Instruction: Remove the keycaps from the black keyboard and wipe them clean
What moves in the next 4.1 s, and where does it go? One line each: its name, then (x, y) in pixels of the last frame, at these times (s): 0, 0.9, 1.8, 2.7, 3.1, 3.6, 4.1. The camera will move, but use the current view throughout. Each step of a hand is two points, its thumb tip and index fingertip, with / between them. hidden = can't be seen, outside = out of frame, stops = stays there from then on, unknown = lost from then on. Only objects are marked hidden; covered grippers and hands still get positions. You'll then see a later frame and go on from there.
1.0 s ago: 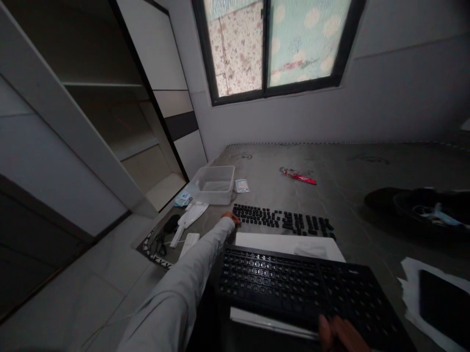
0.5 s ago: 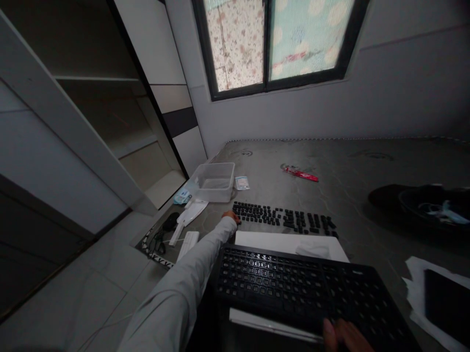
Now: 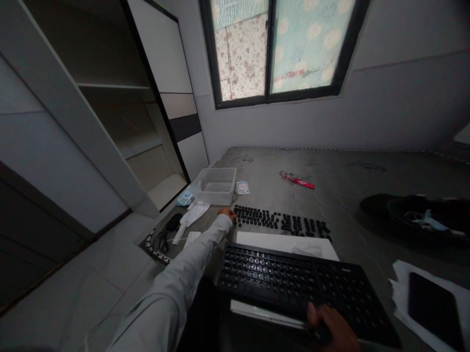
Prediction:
black-handled screwdriver: (320, 332) (322, 343) (250, 283) (250, 270) (246, 278) (240, 291) (252, 286)
left hand: (236, 213)/(233, 211) (242, 297)/(241, 282) (242, 297)/(240, 284) (242, 297)/(239, 284) (241, 298)/(240, 285) (240, 294)/(240, 285) (240, 287)/(238, 280)
right hand: (308, 307)/(314, 329) (308, 320)/(314, 338) (254, 256)/(253, 274) (237, 261)/(244, 275) (233, 268)/(238, 281) (223, 287)/(236, 302) (241, 273)/(247, 289)

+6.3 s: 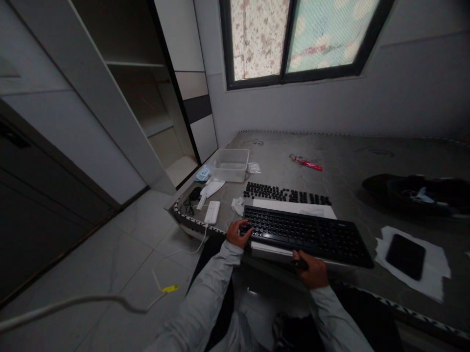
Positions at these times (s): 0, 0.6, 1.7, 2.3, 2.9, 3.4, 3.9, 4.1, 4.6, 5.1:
black-handled screwdriver: (300, 264) (301, 264) (301, 264) (306, 261) (309, 258) (309, 258) stops
small black keycap: (245, 229) (245, 229) (243, 227) (222, 212) (252, 195) (257, 196) (256, 197) (256, 197) (256, 196) (261, 196)
left hand: (251, 229)/(247, 221) (252, 230)/(247, 222) (243, 223)/(245, 220) (228, 208)/(225, 205) (252, 192)/(251, 190) (258, 195)/(257, 192) (258, 197)/(257, 194) unknown
right hand: (292, 255)/(294, 260) (293, 255)/(295, 259) (293, 254)/(294, 258) (299, 247)/(301, 261) (303, 241)/(305, 256) stops

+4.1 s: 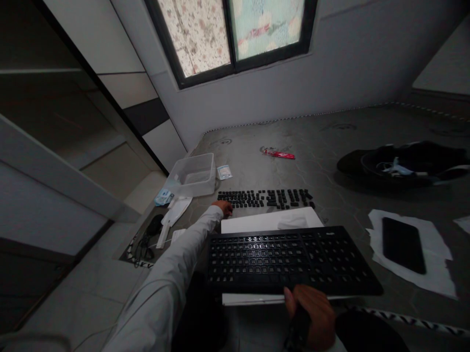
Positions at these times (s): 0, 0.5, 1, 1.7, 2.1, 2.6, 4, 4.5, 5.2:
black-handled screwdriver: (299, 326) (299, 323) (299, 317) (304, 332) (293, 301) (274, 289) (262, 262) (263, 272) (270, 283)
right hand: (286, 288)/(291, 311) (286, 288)/(293, 312) (286, 293)/(293, 313) (286, 312)/(291, 326) (296, 280)/(293, 296) (280, 262)/(281, 279) (247, 261)/(256, 269) (248, 266)/(257, 277) (254, 271)/(261, 285)

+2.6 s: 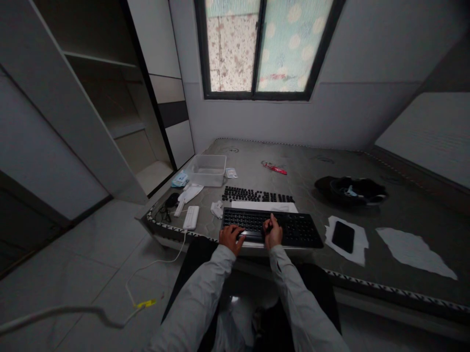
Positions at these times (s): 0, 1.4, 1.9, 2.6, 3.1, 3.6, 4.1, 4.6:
black-handled screwdriver: (268, 229) (263, 216) (263, 221) (266, 228) (272, 226) (269, 221) (266, 215) (271, 216)
right hand: (274, 213)/(272, 226) (255, 213)/(258, 222) (255, 216)/(258, 226) (258, 219)/(259, 231) (269, 216)/(268, 225) (263, 212)/(265, 222) (257, 212)/(260, 221) (262, 213)/(263, 224)

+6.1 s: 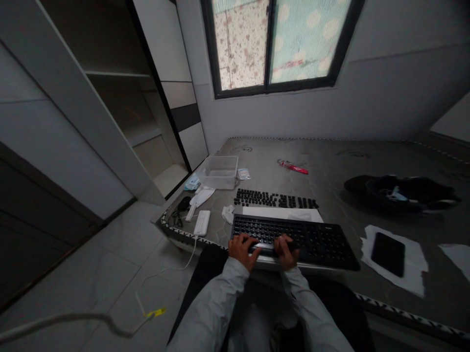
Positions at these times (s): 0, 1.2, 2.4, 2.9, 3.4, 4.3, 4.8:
black-handled screwdriver: (287, 246) (287, 240) (280, 240) (284, 247) (283, 249) (292, 248) (297, 238)
left hand: (260, 249)/(258, 242) (268, 249)/(268, 242) (268, 249)/(269, 243) (269, 250)/(269, 243) (271, 253)/(271, 245) (273, 249)/(272, 245) (273, 249)/(272, 245)
right hand: (281, 237)/(282, 251) (289, 227)/(287, 240) (270, 234)/(275, 247) (272, 239)/(277, 253) (273, 241)/(275, 255) (287, 236)/(287, 250) (298, 228)/(294, 242)

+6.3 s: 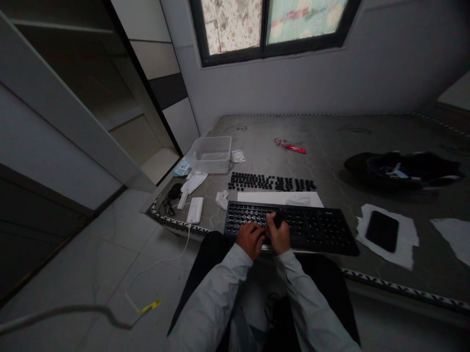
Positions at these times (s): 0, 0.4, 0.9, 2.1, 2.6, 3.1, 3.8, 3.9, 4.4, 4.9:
black-handled screwdriver: (277, 220) (274, 235) (267, 248) (272, 235) (272, 236) (271, 234) (279, 229) (282, 229) stops
left hand: (264, 237)/(266, 232) (263, 236)/(266, 231) (264, 236)/(265, 232) (259, 237)/(257, 227) (256, 236)/(254, 228) (256, 236)/(253, 227) (244, 223)/(246, 220) (248, 227)/(248, 225) (255, 235)/(257, 233) (252, 234)/(254, 233)
right hand: (267, 216)/(268, 225) (261, 228)/(264, 239) (255, 238)/(259, 246) (276, 237)/(268, 231) (276, 237)/(268, 230) (276, 237)/(267, 229) (283, 228)/(276, 225) (285, 226)/(279, 223) stops

